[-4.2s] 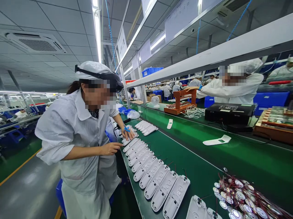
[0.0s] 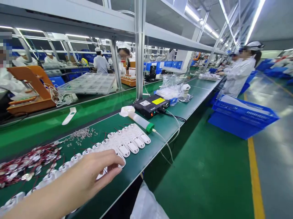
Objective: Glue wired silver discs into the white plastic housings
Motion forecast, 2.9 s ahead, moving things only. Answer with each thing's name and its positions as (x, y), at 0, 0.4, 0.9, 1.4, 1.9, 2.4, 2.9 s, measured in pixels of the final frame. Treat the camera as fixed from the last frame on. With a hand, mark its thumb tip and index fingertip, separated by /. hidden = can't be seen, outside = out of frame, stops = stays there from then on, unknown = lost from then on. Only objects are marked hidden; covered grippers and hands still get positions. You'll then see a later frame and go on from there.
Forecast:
bunch of white plastic housings: (133, 138) (133, 138) (133, 138) (133, 138) (123, 144) (125, 142) (114, 131)
bunch of white plastic housings: (103, 150) (103, 150) (103, 150) (103, 150) (80, 151) (84, 161) (96, 151)
left hand: (119, 165)/(124, 168) (129, 128)/(135, 125) (140, 119)/(141, 119) (140, 118)/(146, 117) (85, 142)/(94, 141) (83, 159)/(79, 165) (86, 158)/(80, 164)

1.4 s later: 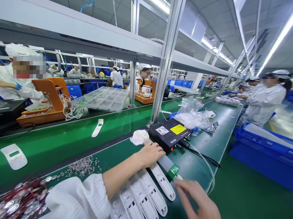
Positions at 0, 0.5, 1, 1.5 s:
glue syringe with green cap: (165, 162) (159, 160) stops
bunch of white plastic housings: (149, 190) (134, 199) (136, 192) (123, 169)
bunch of white plastic housings: (118, 208) outside outside outside
left hand: (159, 155)/(165, 154) (83, 199)/(95, 198) outside outside
right hand: (176, 181)/(172, 175) (139, 184)/(146, 167) (135, 182)/(136, 162) (122, 168)/(117, 149)

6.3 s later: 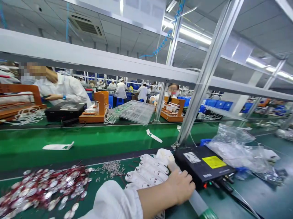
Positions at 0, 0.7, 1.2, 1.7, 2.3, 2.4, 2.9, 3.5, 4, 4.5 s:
glue syringe with green cap: (190, 193) (207, 154) (227, 167) (233, 170) (241, 174) (242, 175) (240, 174) (193, 151) (180, 153) (179, 153)
left hand: (187, 192)/(189, 186) (195, 152)/(205, 143) (160, 153)/(158, 151) (159, 154)/(157, 154) (161, 144)/(164, 146) (161, 155)/(166, 158) (158, 157)/(161, 161) (144, 159)/(146, 154) (147, 161)/(149, 156) (147, 161)/(149, 157)

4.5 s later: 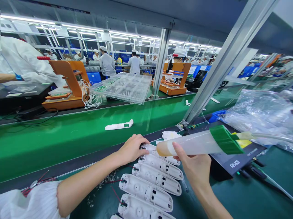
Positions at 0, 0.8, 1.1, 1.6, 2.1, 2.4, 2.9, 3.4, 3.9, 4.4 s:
glue syringe with green cap: (199, 144) (196, 142) (199, 142) (196, 143) (200, 143) (198, 144) (201, 149) (205, 155) stops
left hand: (147, 152)/(149, 145) (147, 152)/(150, 146) (147, 152)/(150, 145) (147, 152)/(149, 145) (147, 152)/(149, 145) (147, 152)/(149, 145) (146, 161)/(150, 149) (146, 163)/(150, 154) stops

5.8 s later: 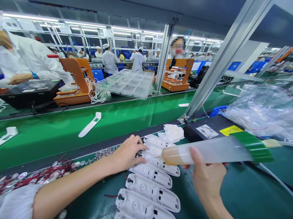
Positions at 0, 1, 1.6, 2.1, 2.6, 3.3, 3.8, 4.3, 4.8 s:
glue syringe with green cap: hidden (202, 151) (202, 150) (201, 150) (209, 160) (192, 161) (194, 160) (198, 160) (197, 161)
left hand: (144, 161)/(149, 149) (144, 161)/(148, 151) (144, 161)/(148, 151) (144, 161)/(148, 151) (132, 171)/(136, 158) (133, 171)/(136, 159) stops

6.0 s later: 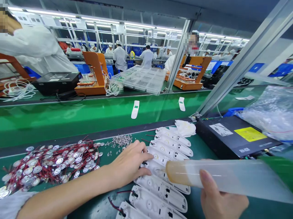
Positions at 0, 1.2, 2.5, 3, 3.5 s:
left hand: (149, 174)/(154, 159) (148, 171)/(152, 162) (149, 172)/(149, 165) (151, 190)/(154, 176) (140, 187)/(148, 173)

